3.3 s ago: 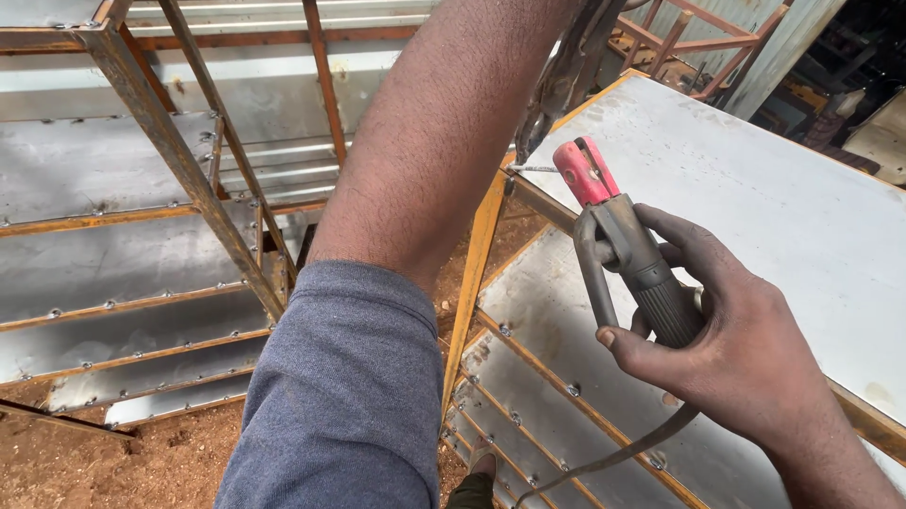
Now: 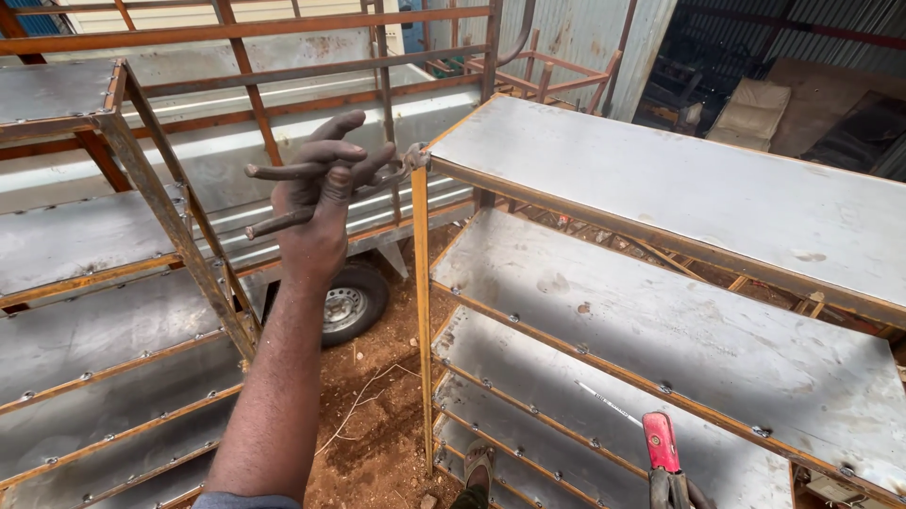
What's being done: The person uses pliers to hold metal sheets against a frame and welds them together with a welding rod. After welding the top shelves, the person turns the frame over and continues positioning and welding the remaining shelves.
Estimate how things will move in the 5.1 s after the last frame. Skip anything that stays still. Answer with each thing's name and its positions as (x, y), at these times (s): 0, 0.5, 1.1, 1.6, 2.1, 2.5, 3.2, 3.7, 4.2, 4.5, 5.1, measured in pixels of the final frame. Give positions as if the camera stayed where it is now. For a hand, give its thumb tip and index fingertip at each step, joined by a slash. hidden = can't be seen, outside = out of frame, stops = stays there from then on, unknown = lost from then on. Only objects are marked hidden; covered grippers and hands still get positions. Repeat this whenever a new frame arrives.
red and black welding electrode holder: hidden (683, 421) (676, 342) (664, 332) stops
long-handled metal pliers: (340, 184) (360, 233) (459, 466) (498, 418) (439, 416) (415, 286) (378, 258) (383, 270) (383, 257) (379, 245) (399, 225)
left hand: (347, 167)/(356, 146) (387, 262)/(377, 167) (442, 473)/(461, 437) (480, 457)/(507, 396) outside (344, 371)/(392, 321) (346, 307)/(366, 263) (296, 405)/(314, 393) (287, 340)/(335, 290) (290, 353)/(297, 305) (382, 327)/(366, 301)

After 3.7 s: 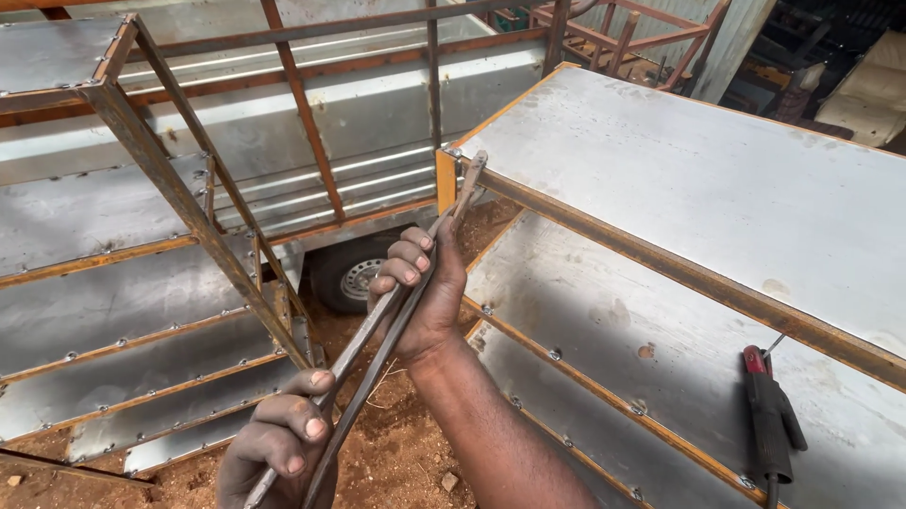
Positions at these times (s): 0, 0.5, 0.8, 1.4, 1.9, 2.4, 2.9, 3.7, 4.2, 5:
red and black welding electrode holder: (766, 413) (766, 413) (766, 413) (766, 413) (753, 414) (736, 451) (590, 210) (571, 212) (566, 206) (625, 309)
long-handled metal pliers: (396, 304) (397, 289) (397, 269) (408, 269) (374, 290) (338, 321) (351, 319) (335, 329) (346, 318) (357, 314)
left hand: (269, 479)/(297, 459) (239, 432)/(338, 324) (269, 413)/(299, 331) (370, 412)/(354, 374) (281, 407)/(282, 331) (279, 425)/(291, 341) (282, 434)/(299, 345) (278, 424)/(293, 344) (283, 426)/(297, 347) (300, 422)/(303, 354)
right hand: (459, 219)/(430, 248) (460, 212)/(428, 224) (461, 190)/(435, 203) (492, 264)/(464, 267) (732, 444)/(776, 453) (759, 507)/(744, 448) (653, 248)/(658, 211) (625, 246)/(630, 209) (621, 238)/(628, 207) (563, 328)/(573, 323)

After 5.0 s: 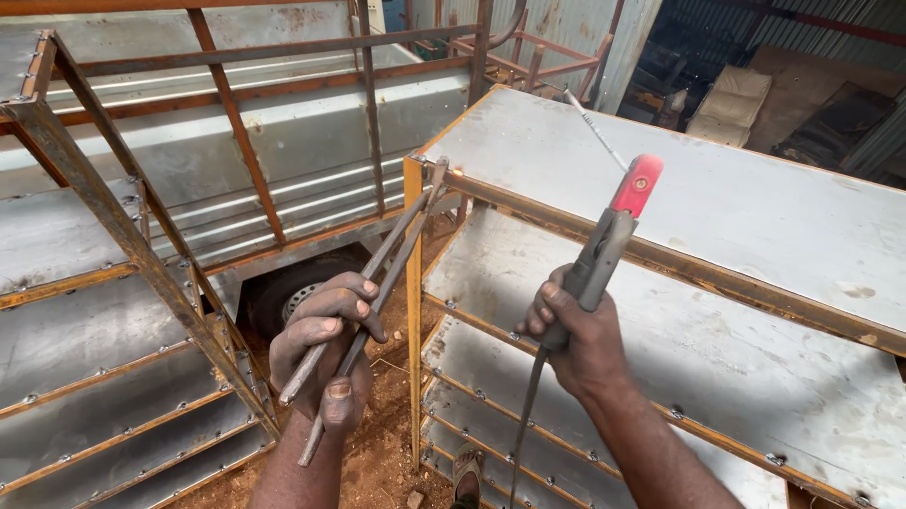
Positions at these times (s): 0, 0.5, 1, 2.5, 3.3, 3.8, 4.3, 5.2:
red and black welding electrode holder: (603, 250) (520, 257) (555, 284) (627, 355) (672, 250) (659, 239) (652, 231) (822, 324)
long-handled metal pliers: (379, 280) (403, 285) (465, 315) (543, 341) (557, 354) (556, 355) (555, 359) (580, 356)
left hand: (337, 383)/(332, 321) (398, 404)/(344, 359) (496, 491)/(501, 480) (489, 481)/(522, 461) (533, 481)/(559, 474) (519, 490)/(562, 453) (524, 493)/(562, 449) outside
right hand: (542, 288)/(548, 285) (428, 305)/(428, 291) (479, 340)/(468, 337) (535, 384)/(538, 372) (647, 320)/(702, 244) (639, 313)/(684, 232) (637, 317)/(677, 226) (784, 403)/(866, 318)

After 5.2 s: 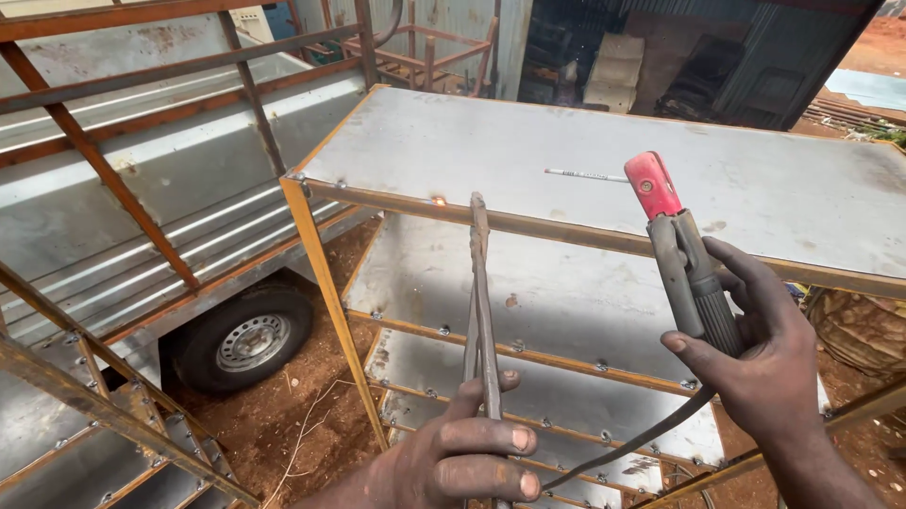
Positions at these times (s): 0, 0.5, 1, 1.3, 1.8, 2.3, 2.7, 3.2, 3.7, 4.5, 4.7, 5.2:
red and black welding electrode holder: (684, 259) (811, 330) (662, 253) (660, 245) (655, 234) (661, 236) (818, 296) outside (836, 303) (816, 288) (810, 282) (790, 275)
long-handled metal pliers: (483, 339) (591, 355) (589, 346) (585, 343) (584, 336) (589, 337) (624, 363) (732, 394) (701, 377) (685, 375) (690, 378) (662, 389)
left hand: outside outside outside outside outside/(619, 503) outside outside outside outside outside outside outside
right hand: (666, 337)/(715, 246) (785, 424)/(857, 326) (648, 332)/(694, 239) (649, 325)/(690, 236) (659, 320)/(699, 231) (652, 320)/(694, 223) (776, 389)/(860, 284) outside (808, 384)/(867, 296) (787, 373)/(841, 274) (784, 370)/(841, 269) (771, 363)/(817, 270)

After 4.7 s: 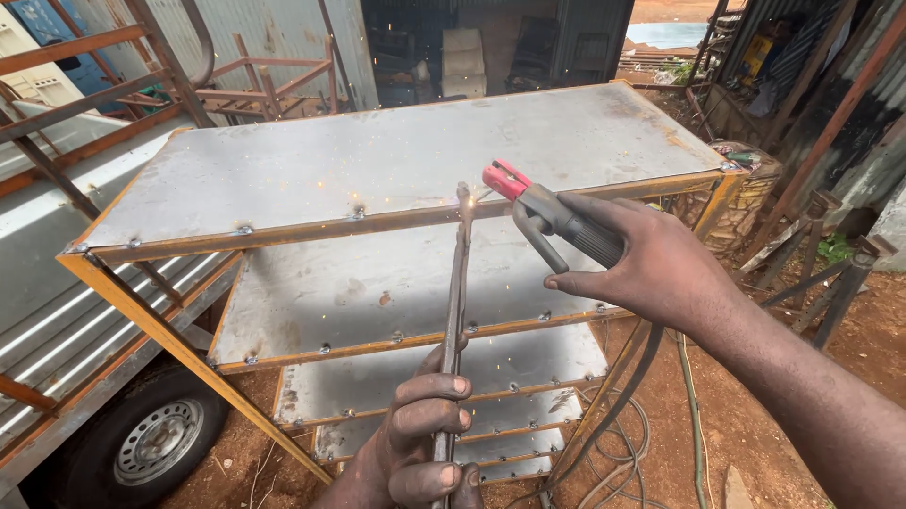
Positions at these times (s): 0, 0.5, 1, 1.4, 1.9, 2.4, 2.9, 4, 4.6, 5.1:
red and black welding electrode holder: (549, 211) (538, 210) (672, 272) (687, 248) (665, 221) (647, 218) (635, 208) (713, 212) (756, 220) (693, 205)
long-handled metal pliers: (454, 318) (447, 334) (474, 347) (525, 314) (558, 302) (539, 293) (532, 296) (548, 306) (623, 295) (611, 282)
left hand: (475, 457)/(453, 466) (461, 445)/(450, 441) (507, 497)/(506, 482) (567, 452)/(575, 432) outside/(598, 468) (544, 483)/(539, 428) (540, 471)/(530, 426) (559, 493)/(566, 462) (629, 465)/(643, 411) (614, 453)/(634, 406)
right hand: (548, 286)/(572, 193) (541, 283)/(559, 199) (651, 335)/(697, 264) (662, 306)/(712, 238) (636, 289)/(691, 213) (626, 290)/(670, 213) (623, 281)/(658, 199) (678, 289)/(741, 209) (717, 292)/(788, 219) (667, 277)/(721, 197)

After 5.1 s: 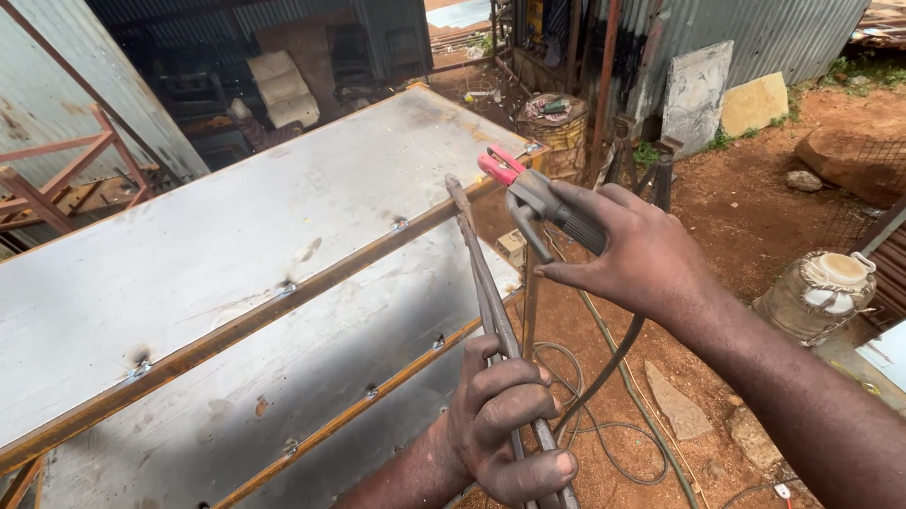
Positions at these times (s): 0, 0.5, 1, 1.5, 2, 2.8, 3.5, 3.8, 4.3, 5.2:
red and black welding electrode holder: (541, 198) (537, 198) (554, 169) (595, 182) (628, 173) (642, 209) (598, 206) (600, 200) (609, 189) (581, 181)
long-handled metal pliers: (495, 318) (495, 317) (490, 317) (498, 315) (548, 298) (569, 285) (567, 274) (568, 281) (575, 284) (527, 283)
left hand: outside/(569, 456) (565, 508)/(575, 462) (571, 502)/(569, 466) (572, 498)/(569, 479) (632, 460)/(642, 445) (629, 451)/(654, 441) (649, 436)/(688, 449) (671, 448)/(708, 450) (661, 436)/(687, 416) (576, 430)/(581, 414)
right hand: (545, 277)/(562, 182) (547, 281)/(552, 182) (552, 258)/(573, 159) (584, 257)/(616, 167) (604, 245)/(647, 162) (603, 256)/(623, 209) (570, 257)/(583, 227) (567, 260)/(581, 230) (585, 243)/(594, 215) (565, 252)/(603, 163)

